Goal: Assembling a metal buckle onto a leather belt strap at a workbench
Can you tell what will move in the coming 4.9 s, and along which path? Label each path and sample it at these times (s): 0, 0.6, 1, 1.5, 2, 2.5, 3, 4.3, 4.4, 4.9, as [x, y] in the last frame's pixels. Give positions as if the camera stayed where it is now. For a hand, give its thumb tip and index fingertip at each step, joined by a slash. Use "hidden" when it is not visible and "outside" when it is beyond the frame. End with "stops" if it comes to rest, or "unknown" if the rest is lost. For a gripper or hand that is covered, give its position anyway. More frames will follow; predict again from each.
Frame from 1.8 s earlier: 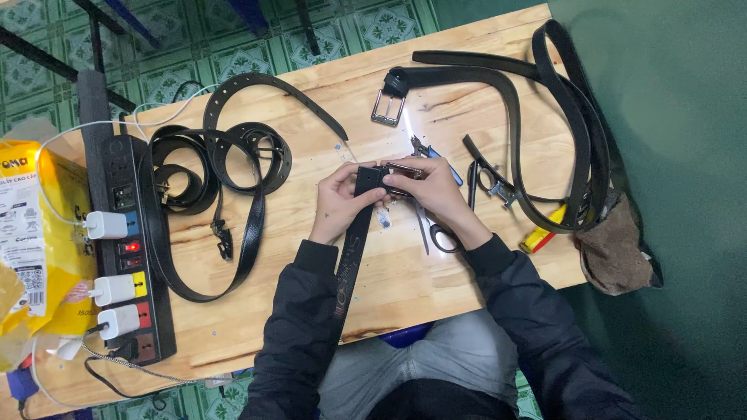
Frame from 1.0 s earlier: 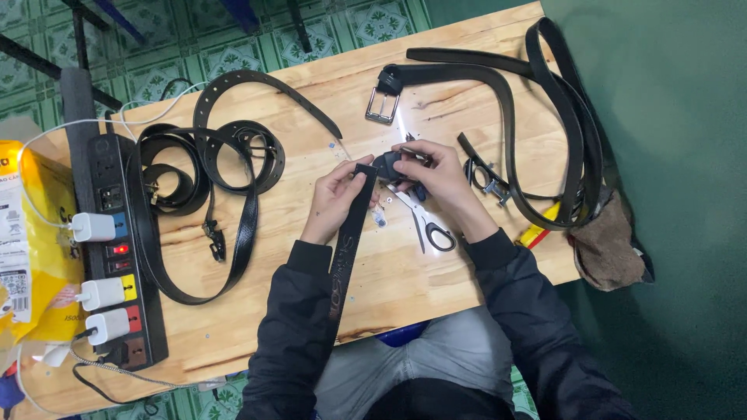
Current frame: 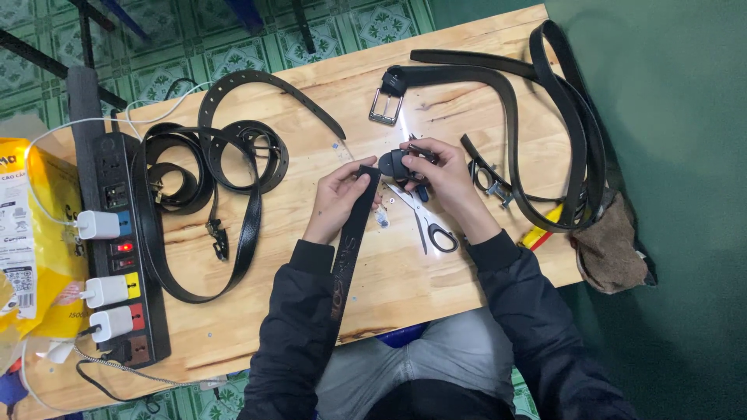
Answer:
black leather belt strap with lettering: [348, 250] [350, 253] [366, 252] [364, 252] [360, 251] stops
metal buckle with black leather tab: [409, 165] [406, 160] [413, 145] [411, 140] [409, 142] [405, 143] [401, 145] [403, 137] [397, 143] [413, 153]
left hand: [368, 178]/[375, 160] [380, 182]/[376, 172] [389, 182]/[390, 174] [383, 200]/[388, 173] [391, 190]/[389, 172] [388, 188]/[386, 171] [389, 180]/[391, 175] [382, 187]/[387, 172] [382, 187]/[387, 173] [386, 191]/[389, 179]
right hand: [400, 160]/[401, 145] [393, 174]/[403, 127] [401, 166]/[422, 112] [406, 161]/[423, 112] [398, 164]/[421, 109] [401, 160]/[417, 112] [395, 168]/[410, 116] [406, 157]/[419, 118] [401, 162]/[411, 124] [412, 163]/[421, 150]

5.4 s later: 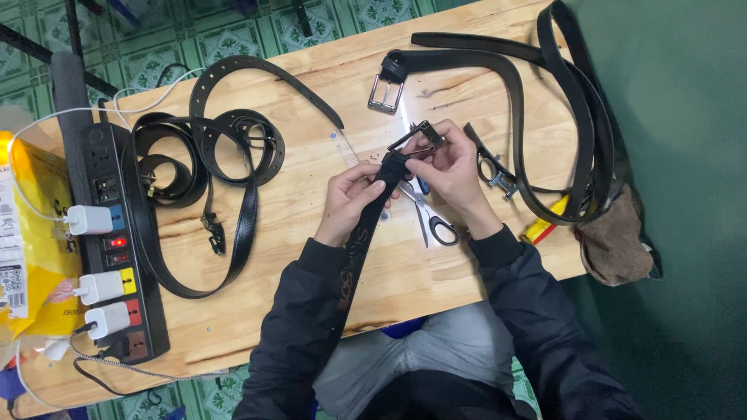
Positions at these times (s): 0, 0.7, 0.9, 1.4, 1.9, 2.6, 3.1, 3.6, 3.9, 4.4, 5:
right hand: [406, 162]/[422, 142] [410, 154]/[427, 138] [409, 154]/[423, 138] [408, 153]/[422, 138] [406, 146]/[411, 141] [405, 146]/[411, 140] [384, 186]/[411, 107] [387, 168]/[391, 141] [393, 163]/[391, 154] [388, 169]/[391, 154] [387, 181]/[386, 170]

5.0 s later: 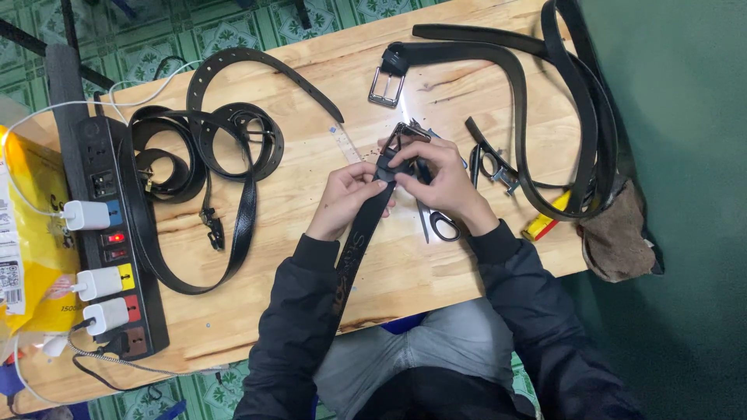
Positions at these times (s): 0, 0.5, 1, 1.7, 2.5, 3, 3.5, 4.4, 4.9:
right hand: [389, 176]/[388, 165] [403, 155]/[401, 139] [395, 158]/[395, 138] [388, 170]/[393, 140] [398, 154]/[397, 137] [396, 155]/[397, 135] [394, 158]/[397, 139] stops

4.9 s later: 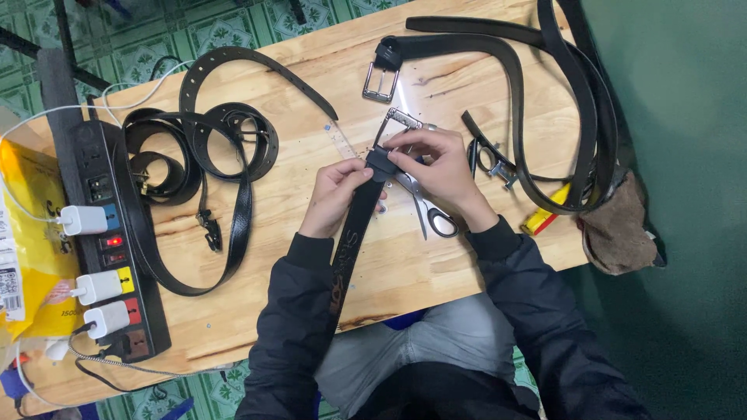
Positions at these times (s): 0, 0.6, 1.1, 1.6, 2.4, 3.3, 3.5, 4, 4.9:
black leather belt strap with lettering: [347, 250] [329, 237] [334, 248] [342, 249] stops
metal buckle with black leather tab: [397, 131] [340, 131] [316, 150] [352, 153] [393, 155] [393, 146] [390, 149] [388, 149] [395, 145]
left hand: [376, 172]/[377, 177] [331, 154]/[335, 156] [316, 172]/[316, 169] [336, 173]/[342, 172] [369, 175]/[373, 172] stops
right hand: [386, 156]/[388, 140] [383, 176]/[390, 175] [386, 185]/[388, 182] [375, 178]/[381, 171] [368, 175]/[374, 156] [375, 170]/[382, 145] [373, 171]/[379, 146] [373, 173]/[379, 147] [383, 178]/[384, 151]

